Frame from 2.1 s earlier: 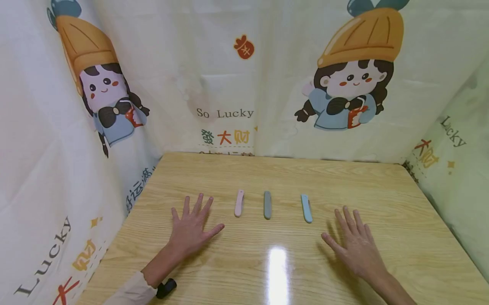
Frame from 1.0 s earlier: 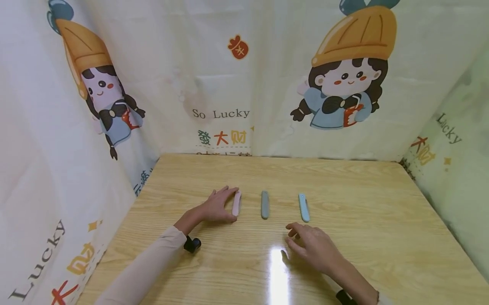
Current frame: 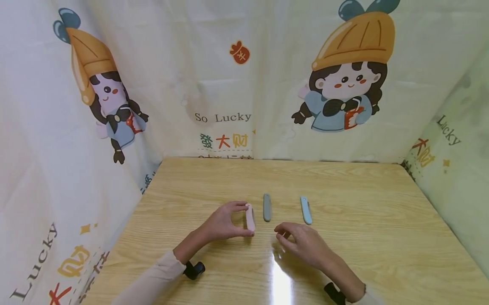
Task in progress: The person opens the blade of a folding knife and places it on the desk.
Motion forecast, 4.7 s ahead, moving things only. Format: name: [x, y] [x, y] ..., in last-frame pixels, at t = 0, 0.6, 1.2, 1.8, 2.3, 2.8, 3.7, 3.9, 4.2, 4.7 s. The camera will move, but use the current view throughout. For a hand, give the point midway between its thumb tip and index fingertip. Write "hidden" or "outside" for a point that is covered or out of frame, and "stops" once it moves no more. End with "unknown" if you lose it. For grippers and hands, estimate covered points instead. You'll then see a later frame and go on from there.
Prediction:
pink folding knife: [250, 218] [263, 238] [266, 240] [263, 236] [265, 234] [265, 233] [275, 239] [275, 238] [276, 241] [272, 242]
left hand: [252, 223] [264, 241] [266, 243] [263, 238] [267, 231] [266, 221] [272, 236] [273, 239] [274, 241] [269, 243]
right hand: [276, 237] [269, 246] [271, 246] [272, 239] [275, 231] [275, 228] [284, 225] stops

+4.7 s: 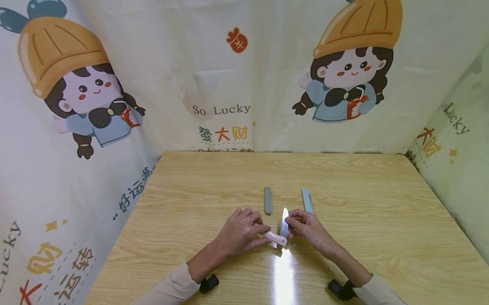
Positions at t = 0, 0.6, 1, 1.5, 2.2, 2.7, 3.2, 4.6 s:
pink folding knife: [274, 237] [268, 232] [266, 229] [264, 232] [258, 230] [267, 232] [262, 225] [245, 194]
left hand: [270, 238] [264, 234] [263, 231] [260, 236] [260, 238] [263, 236] [260, 228] [243, 199]
right hand: [285, 222] [291, 221] [293, 221] [293, 221] [291, 223] [293, 219] [290, 216] [291, 231]

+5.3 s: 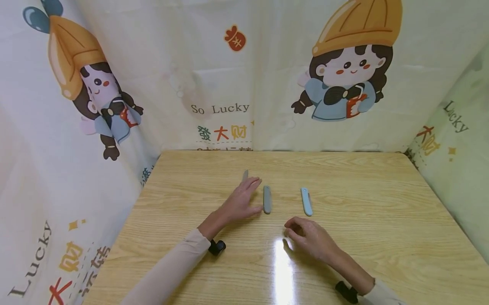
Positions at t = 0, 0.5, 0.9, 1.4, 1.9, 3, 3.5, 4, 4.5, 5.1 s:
gray-green folding knife: [267, 200] [266, 200] [271, 205] [277, 221] [280, 222] [272, 223] [270, 220] [273, 228] [280, 241] [281, 234]
left hand: [262, 194] [271, 200] [274, 206] [281, 222] [280, 213] [273, 217] [269, 215] [274, 225] [283, 239] [283, 237]
right hand: [285, 231] [278, 229] [281, 224] [283, 224] [283, 227] [286, 225] [288, 228] [297, 215] [295, 213] [293, 209]

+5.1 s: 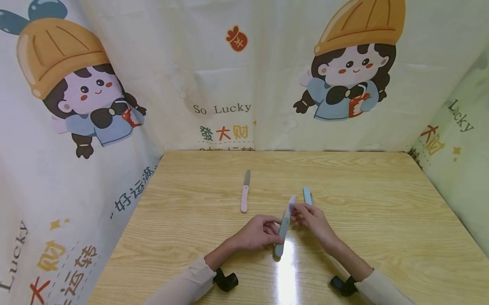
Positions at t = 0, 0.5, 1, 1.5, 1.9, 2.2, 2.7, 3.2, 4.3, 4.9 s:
gray-green folding knife: [283, 233] [275, 212] [270, 199] stops
light blue folding knife: [308, 198] [308, 198] [308, 198] [308, 198] [308, 198] [308, 198] [309, 202] [309, 200] [285, 222] [282, 222]
left hand: [285, 236] [275, 213] [272, 204] [270, 203] [269, 200] [274, 209] [286, 232] [292, 238] [288, 224] [284, 221]
right hand: [295, 208] [287, 229] [283, 238] [283, 240] [291, 232] [304, 217] [306, 204] [307, 201] [283, 222] [288, 225]

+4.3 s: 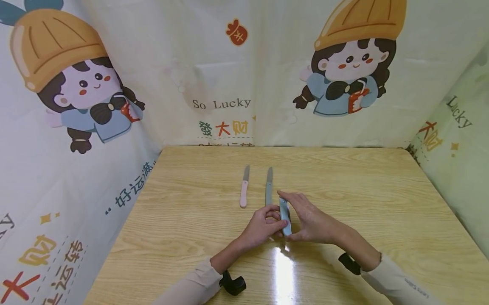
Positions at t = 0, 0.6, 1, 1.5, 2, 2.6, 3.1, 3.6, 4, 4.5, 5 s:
light blue folding knife: [285, 217] [282, 217] [282, 216] [283, 216] [280, 216] [275, 213] [277, 212] [277, 217] [279, 225] [283, 231] [288, 240]
left hand: [287, 219] [283, 217] [283, 217] [283, 218] [281, 219] [276, 214] [276, 208] [277, 213] [279, 222] [283, 228] [290, 239]
right hand: [282, 217] [287, 220] [287, 224] [289, 223] [291, 222] [291, 219] [294, 220] [302, 212] stops

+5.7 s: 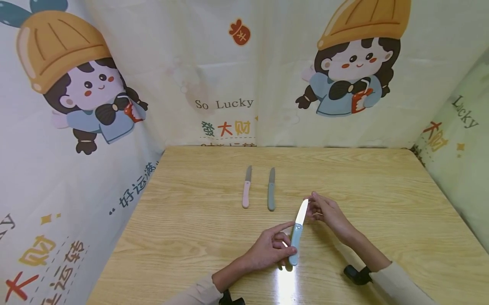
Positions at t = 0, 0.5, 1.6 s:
light blue folding knife: [296, 239] [295, 231] [292, 194]
right hand: [308, 200] [297, 222] [293, 188]

